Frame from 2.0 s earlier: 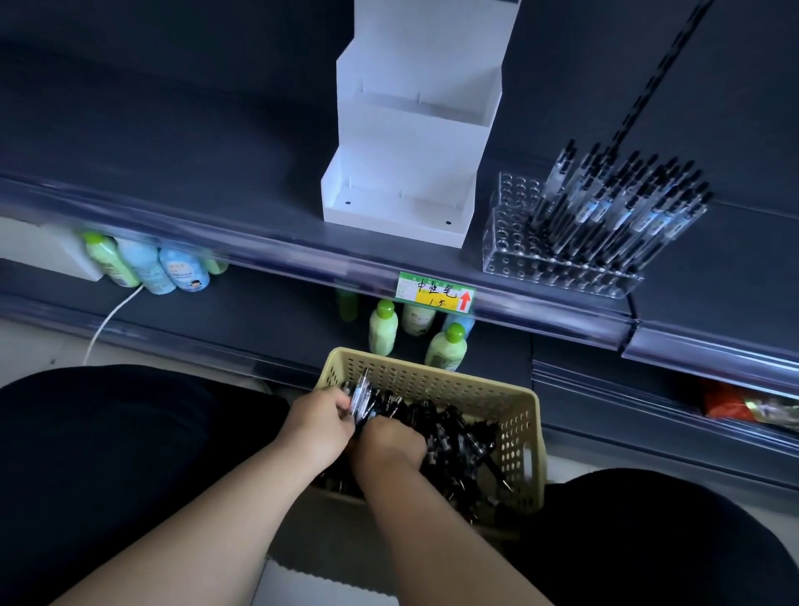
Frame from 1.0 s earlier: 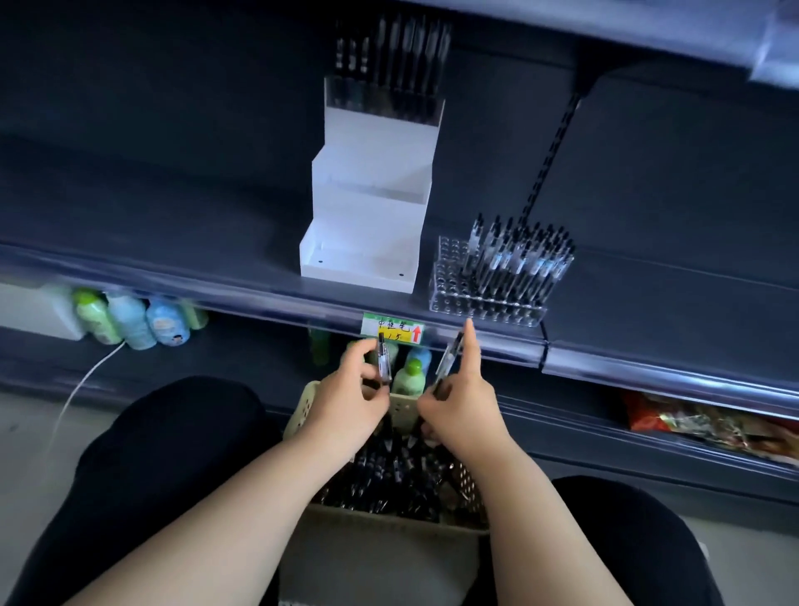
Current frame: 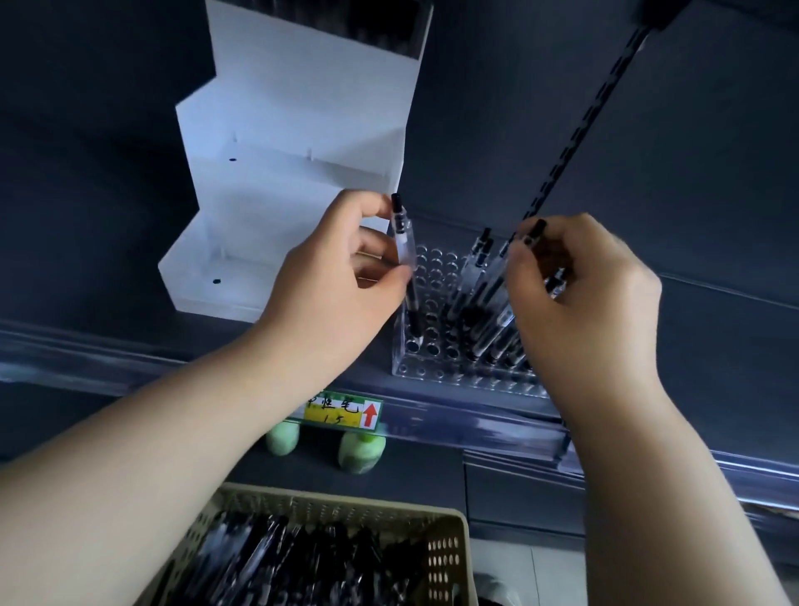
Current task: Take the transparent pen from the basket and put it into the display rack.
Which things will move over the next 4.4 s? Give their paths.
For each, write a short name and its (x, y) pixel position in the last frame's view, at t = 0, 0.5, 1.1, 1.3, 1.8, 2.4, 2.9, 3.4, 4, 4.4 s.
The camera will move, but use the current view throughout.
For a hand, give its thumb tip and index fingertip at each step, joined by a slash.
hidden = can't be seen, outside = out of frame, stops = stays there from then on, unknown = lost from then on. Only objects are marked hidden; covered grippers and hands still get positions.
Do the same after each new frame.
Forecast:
transparent pen with black grip: (407, 265) (401, 255) (404, 256) (428, 267) (478, 301) hidden hidden hidden hidden hidden
transparent pen with black grip: (503, 275) (489, 273) (473, 300) hidden hidden hidden hidden hidden hidden hidden
left hand: (413, 271)/(413, 220) (409, 257)/(404, 196) (412, 254)/(404, 196) (437, 270)/(429, 212) (472, 314)/(475, 284) (444, 338)/(448, 308) (298, 527)/(308, 506) (225, 577)/(244, 557) (222, 577)/(240, 538) (218, 572)/(232, 538)
right hand: (518, 242)/(512, 229) (503, 243)/(501, 218) (487, 263)/(491, 252) (494, 254)/(489, 247) (522, 256)/(501, 235) (570, 289)/(534, 267) (429, 545)/(417, 535) outside/(396, 588) outside outside

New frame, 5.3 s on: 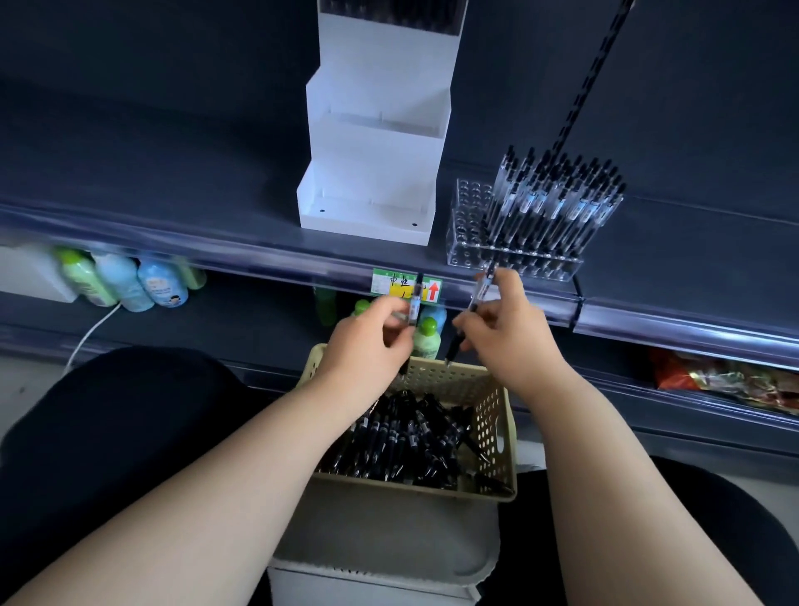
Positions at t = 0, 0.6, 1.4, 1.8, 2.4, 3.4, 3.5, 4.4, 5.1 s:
transparent pen with black grip: (412, 321) (445, 150) (427, 152) (425, 153) (468, 145) hidden hidden hidden hidden
transparent pen with black grip: (471, 312) (527, 95) (490, 146) (489, 152) (487, 167) hidden hidden hidden hidden
left hand: (412, 326)/(413, 305) (448, 159)/(447, 148) (433, 162)/(435, 153) (431, 161)/(434, 154) (469, 152)/(472, 137) (464, 205)/(465, 183) (449, 229)/(456, 207) (328, 403)/(315, 401) (323, 389)/(317, 390)
right hand: (463, 311)/(477, 274) (534, 91)/(559, 48) (494, 131)/(503, 115) (501, 137)/(508, 113) (509, 134)/(505, 118) (530, 141)/(521, 128) (500, 185)/(492, 170) (373, 427)/(359, 419) (342, 414)/(345, 422)

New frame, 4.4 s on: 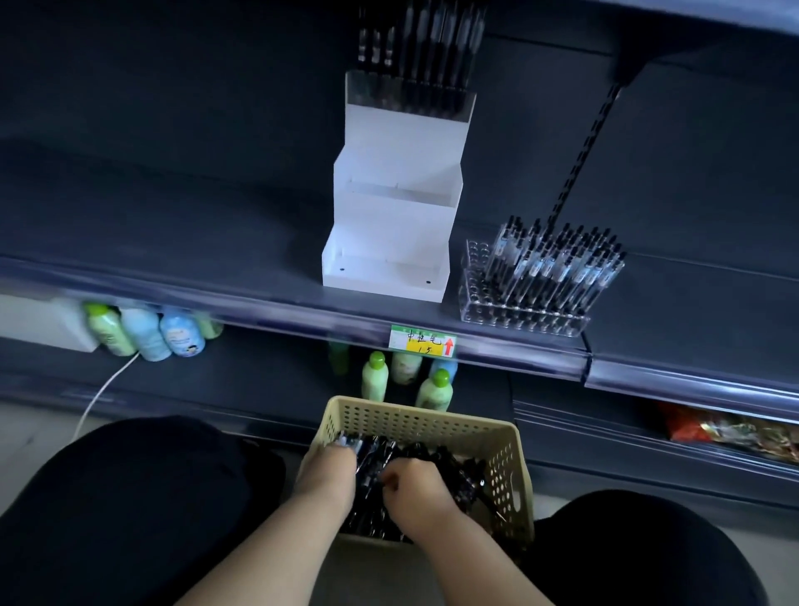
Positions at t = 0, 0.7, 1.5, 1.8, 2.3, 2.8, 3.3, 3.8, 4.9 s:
transparent pen with black grip: hidden hidden (378, 401) (437, 354) (468, 229) (449, 230) (453, 236) (448, 233) (515, 265)
transparent pen with black grip: hidden hidden (422, 408) (477, 361) (570, 203) (541, 215) (514, 235) (500, 256) hidden
left hand: (344, 459)/(330, 456) (339, 443)/(331, 443) (392, 424)/(383, 402) (449, 353)/(456, 350) (476, 239)/(476, 224) (458, 241)/(464, 227) (460, 238)/(462, 224) (455, 237)/(457, 224) (504, 283)/(500, 276)
right hand: (391, 485)/(376, 476) (357, 470)/(361, 479) (421, 431)/(424, 401) (475, 349)/(474, 347) (569, 200)/(575, 193) (546, 203)/(568, 176) (516, 219)/(521, 207) (509, 240)/(508, 219) (546, 216)/(529, 206)

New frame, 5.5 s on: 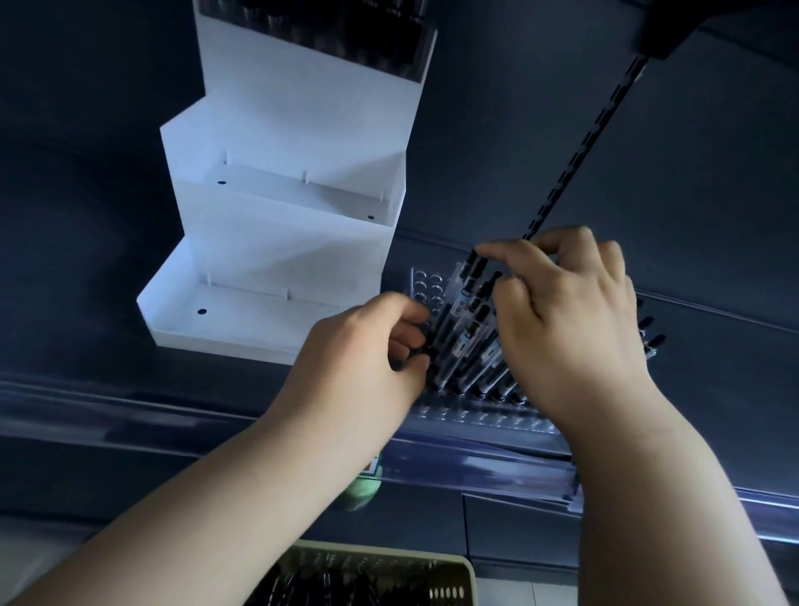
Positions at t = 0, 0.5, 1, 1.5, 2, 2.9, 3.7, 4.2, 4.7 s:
left hand: (423, 357)/(436, 320) (415, 351)/(432, 311) (419, 354)/(434, 317) (414, 346)/(436, 314) (411, 341)/(432, 311) (421, 350)/(443, 318) (414, 350)/(439, 320) (404, 339)/(426, 309) (352, 454)/(374, 410)
right hand: (518, 271)/(480, 238) (565, 276)/(501, 247) (560, 274)/(493, 252) (533, 275)/(487, 226) (574, 281)/(510, 249) (603, 281)/(538, 249) (527, 277)/(472, 237) (544, 274)/(478, 235) (472, 482)/(426, 425)

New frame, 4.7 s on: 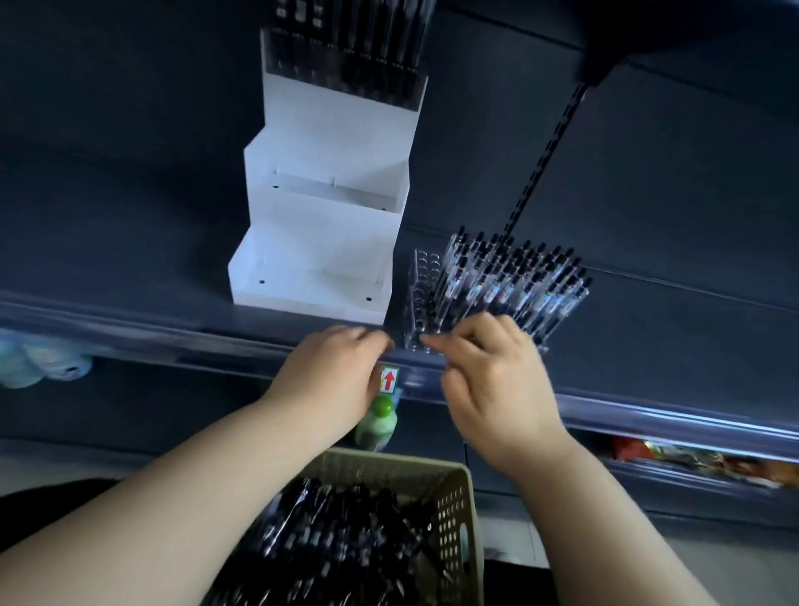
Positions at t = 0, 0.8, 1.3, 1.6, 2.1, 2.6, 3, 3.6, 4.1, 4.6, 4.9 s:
transparent pen with black grip: hidden hidden hidden (276, 499) (302, 487) (315, 531) (352, 467) (390, 230) (369, 251) (363, 246) (377, 237)
transparent pen with black grip: hidden hidden hidden hidden (316, 483) (378, 499) (390, 428) (462, 213) (437, 250) (430, 259) (438, 258)
left hand: (379, 363)/(393, 337) (250, 565)/(261, 527) (266, 511)/(258, 510) (248, 530)/(260, 515) (313, 518)/(317, 515) (324, 552)/(314, 495) (339, 424)/(341, 409) (393, 212)/(384, 198) (369, 231)/(364, 214) (359, 225)/(355, 214) (379, 232)/(382, 219)
right hand: (456, 353)/(428, 334) (376, 555)/(368, 524) (336, 545)/(326, 523) (334, 544)/(324, 522) (313, 506)/(304, 509) (369, 496)/(381, 471) (406, 403)/(400, 404) (479, 176)/(491, 173) (435, 214)/(444, 208) (450, 222)/(439, 219) (460, 223)/(437, 219)

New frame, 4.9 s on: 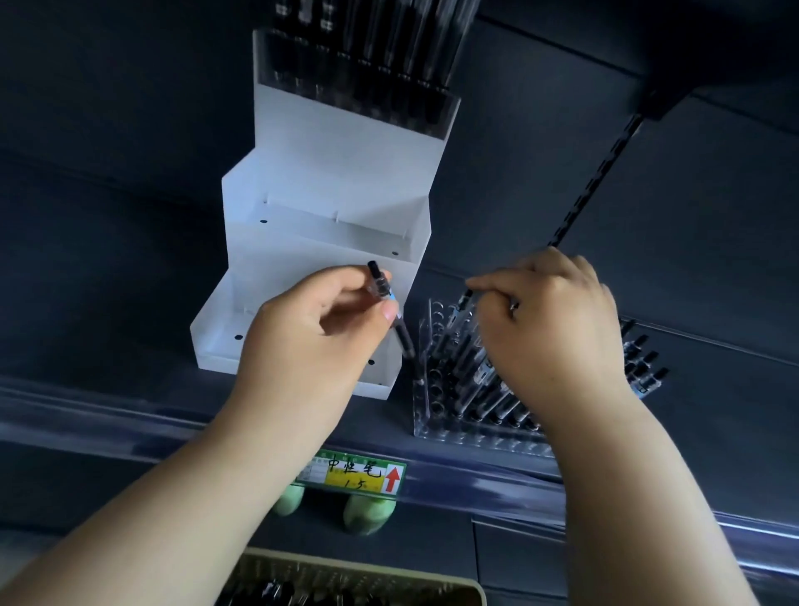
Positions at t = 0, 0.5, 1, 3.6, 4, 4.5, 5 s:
transparent pen with black grip: (391, 310) (450, 318) (456, 320) hidden hidden hidden hidden
transparent pen with black grip: hidden hidden hidden hidden outside (272, 601) (315, 566)
transparent pen with black grip: hidden hidden hidden hidden hidden outside (376, 570)
left hand: (393, 303)/(399, 286) (455, 309)/(454, 283) (464, 333)/(456, 328) outside outside outside (328, 560)/(319, 551)
right hand: (500, 289)/(467, 279) (534, 293)/(492, 262) (559, 307)/(517, 274) outside outside (302, 590)/(295, 602) (398, 519)/(403, 523)

